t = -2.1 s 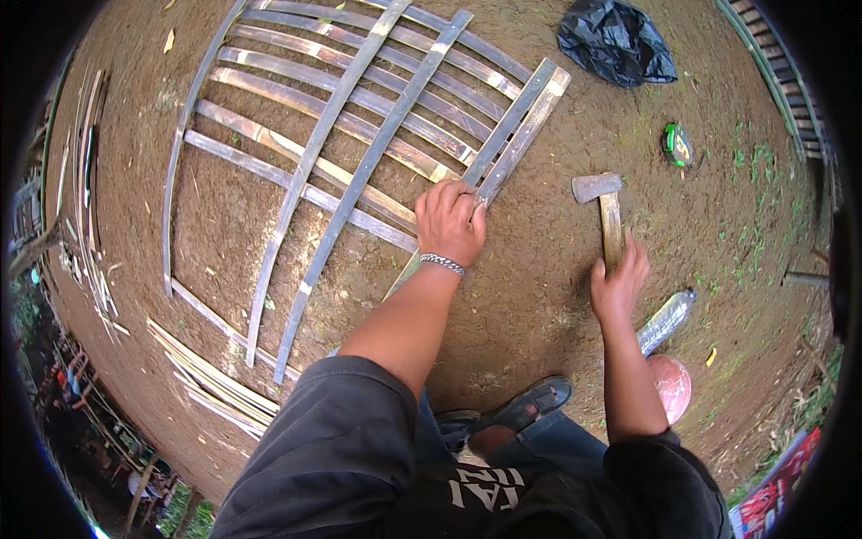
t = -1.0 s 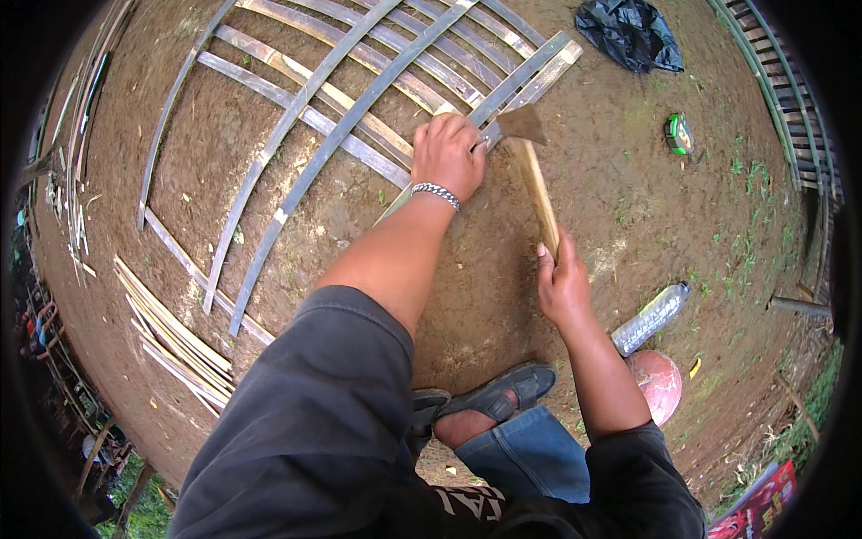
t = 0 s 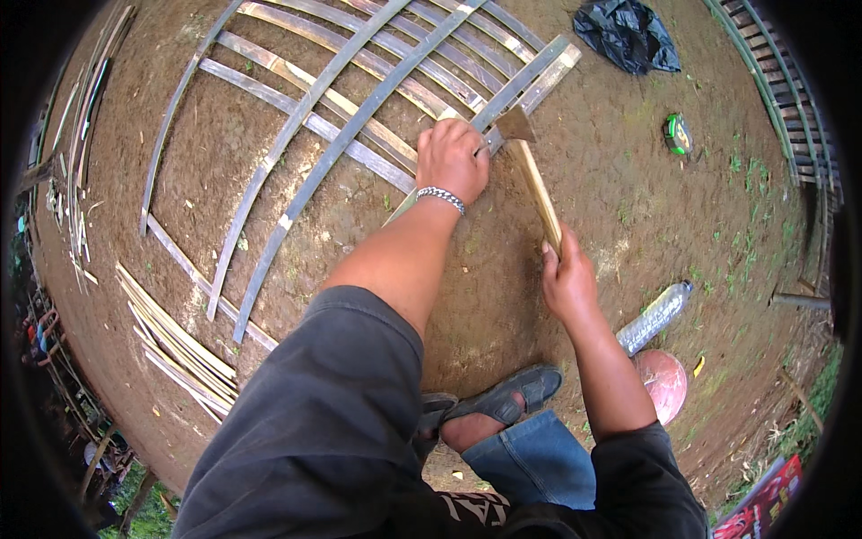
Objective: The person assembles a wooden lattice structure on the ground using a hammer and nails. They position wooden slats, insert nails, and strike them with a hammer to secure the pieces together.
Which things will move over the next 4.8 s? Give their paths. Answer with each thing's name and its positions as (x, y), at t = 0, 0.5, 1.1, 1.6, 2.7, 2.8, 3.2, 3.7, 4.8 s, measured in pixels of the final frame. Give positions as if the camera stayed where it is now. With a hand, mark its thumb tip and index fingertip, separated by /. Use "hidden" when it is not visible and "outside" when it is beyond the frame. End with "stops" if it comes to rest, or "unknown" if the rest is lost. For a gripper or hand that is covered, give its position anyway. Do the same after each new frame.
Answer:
hatchet with wooden handle: (531, 168) (521, 170) (523, 169) (532, 167) (546, 183) (544, 180) (538, 170) (521, 168) (523, 170)
left hand: (483, 148)/(479, 144) (483, 149)/(479, 146) (483, 150)/(479, 146) (483, 149)/(478, 146) (478, 147)/(476, 140) (476, 156)/(475, 145) (483, 193)/(476, 149) stops
right hand: (547, 249)/(558, 219) (547, 249)/(556, 219) (548, 249)/(557, 217) (547, 249)/(555, 218) (548, 268)/(562, 242) (546, 264)/(562, 238) (543, 253)/(557, 226) (542, 246)/(552, 214) (546, 246)/(554, 214)

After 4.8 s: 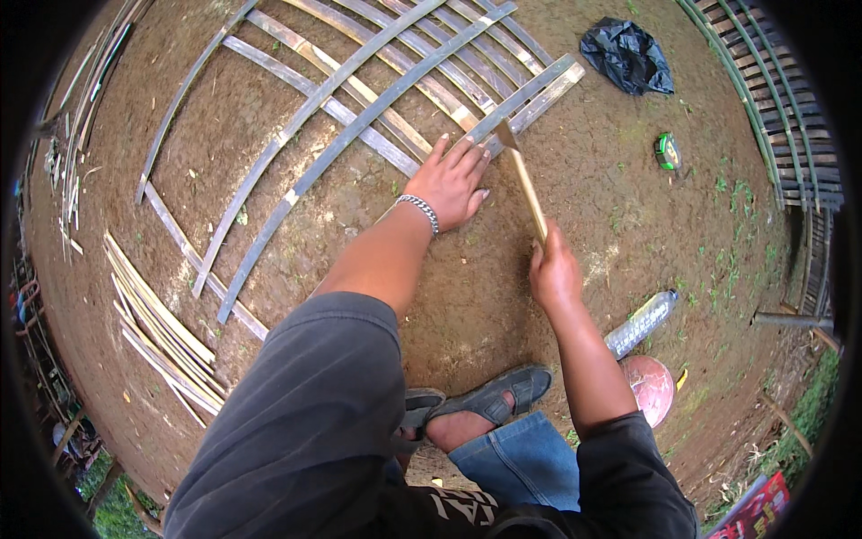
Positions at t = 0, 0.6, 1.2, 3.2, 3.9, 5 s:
hatchet with wooden handle: (521, 175) (575, 187) (555, 173) (653, 217) stops
yellowish bamboo slat: (323, 62) (323, 62) (323, 62) (323, 62) (326, 69) (339, 55)
left hand: (485, 193)/(484, 153) (479, 193)/(480, 154) (478, 191)/(481, 154) (497, 337)/(483, 328) (455, 330)/(440, 323) (393, 266)/(372, 254)
right hand: (540, 248)/(549, 217) (551, 241)/(569, 213) (541, 240)/(554, 216) (558, 206)/(560, 175) (415, 144)/(412, 117) (446, 126)/(437, 97)

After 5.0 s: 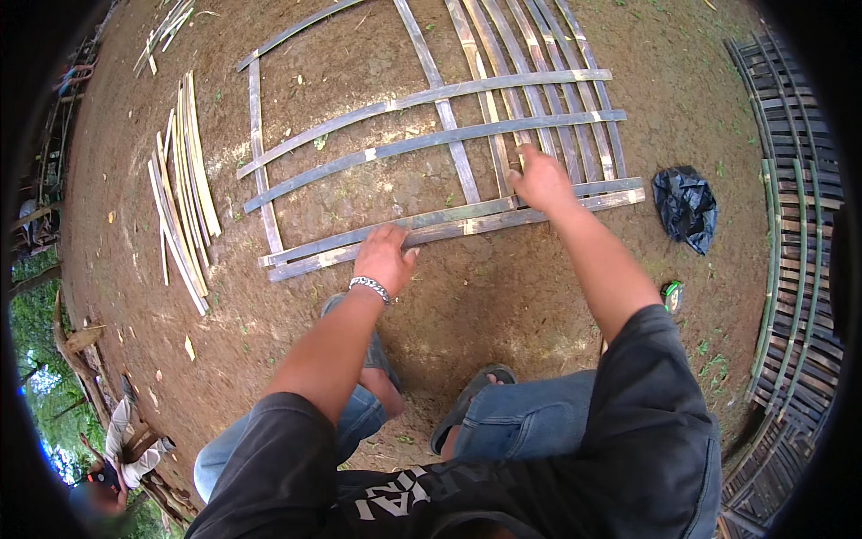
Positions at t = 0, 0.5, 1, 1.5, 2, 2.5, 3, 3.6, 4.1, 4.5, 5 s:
left hand: (414, 253)/(404, 233) (388, 262)/(376, 226) (431, 249)/(432, 210) (468, 235)/(472, 187) (464, 236)/(471, 193) (466, 235)/(473, 194) (464, 235)/(474, 193) (465, 235)/(474, 193) (463, 236)/(474, 194) (465, 237)/(475, 194) (490, 262)/(492, 210)
right hand: (518, 176)/(526, 149) (612, 202)/(639, 199) (616, 197)/(644, 196) (595, 200)/(629, 182) (506, 176)/(511, 159) (509, 182)/(512, 161) (510, 179)/(512, 156) (510, 181)/(513, 156) (513, 178)/(513, 156) (509, 178)/(522, 150) (554, 171)/(569, 148)

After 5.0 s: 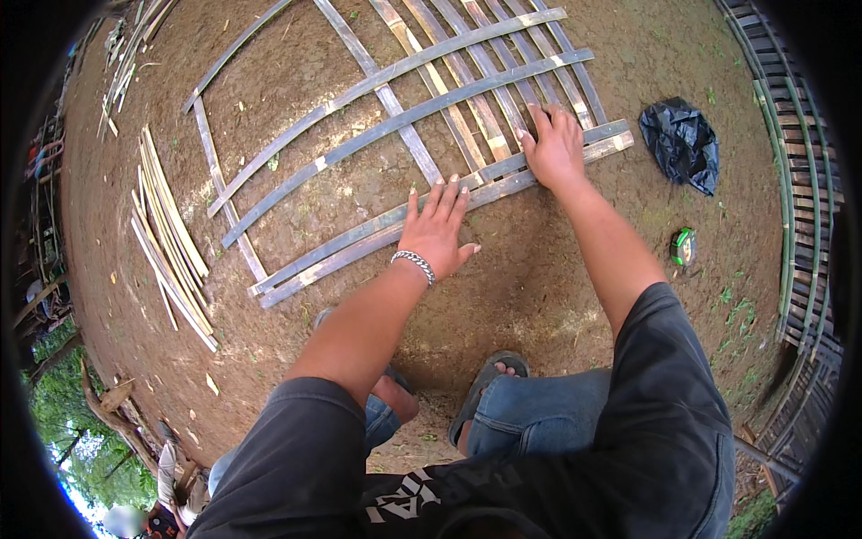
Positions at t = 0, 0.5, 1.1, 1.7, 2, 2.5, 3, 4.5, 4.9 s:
left hand: (473, 245)/(462, 189) (459, 228)/(460, 194) (474, 161)/(471, 134) (477, 174)/(468, 146) (478, 166)/(468, 141) (476, 161)/(469, 136) (474, 160)/(468, 137) (478, 160)/(476, 137) (479, 160)/(478, 137)
right hand: (523, 132)/(534, 104) (526, 138)/(528, 111) (526, 142)/(523, 116) (516, 152)/(513, 124) (518, 145)/(520, 114) (697, 158)/(705, 148) (675, 144)/(683, 145) (475, 207)/(471, 211) (476, 206)/(471, 209)

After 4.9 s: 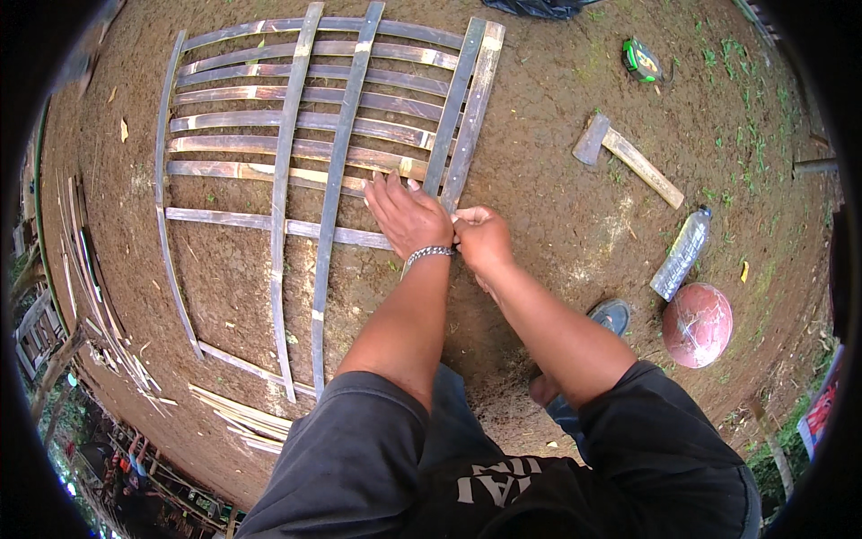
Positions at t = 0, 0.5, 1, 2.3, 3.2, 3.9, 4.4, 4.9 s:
hatchet with wooden handle: (629, 155) (629, 155) (613, 165) (487, 272) (490, 270) (561, 198) stops
right hand: (450, 216)/(450, 221) (521, 192)/(524, 180) (632, 216)/(640, 196) (472, 299)/(476, 284) (470, 302)/(477, 284) (569, 226)/(593, 193) outside outside

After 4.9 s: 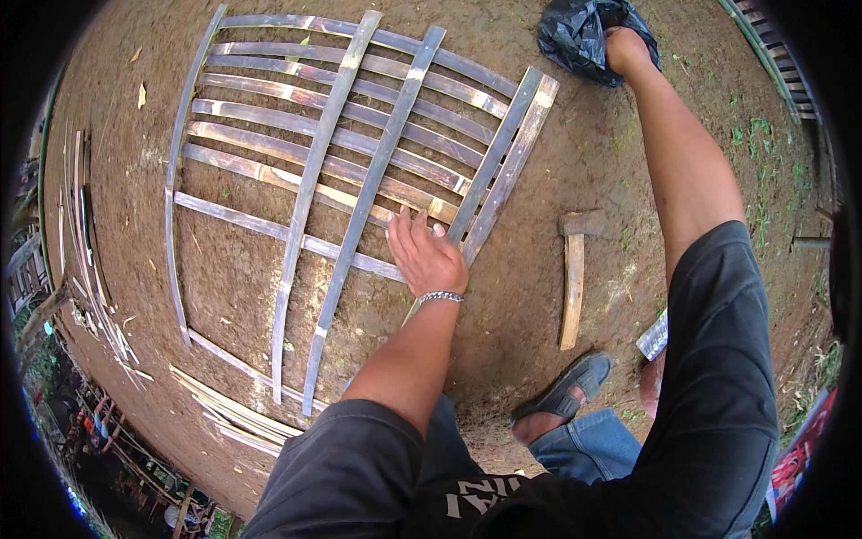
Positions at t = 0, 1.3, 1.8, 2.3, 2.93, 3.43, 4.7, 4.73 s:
hatchet with wooden handle: (575, 265) (575, 265) (575, 265) (575, 265) (577, 253) (517, 284) (518, 294) (518, 295)
small metal nail: hidden (472, 215) (467, 250) stops
left hand: (435, 228)/(418, 211) (450, 252)/(443, 237) (469, 259)/(459, 250) (466, 255)/(461, 255) stops
right hand: (606, 45)/(601, 41) (474, 218)/(479, 214) (474, 253)/(474, 247) (486, 261)/(488, 246) (569, 308)/(589, 284) (531, 332)/(539, 308) (530, 331)/(532, 304) (530, 330)/(532, 303)

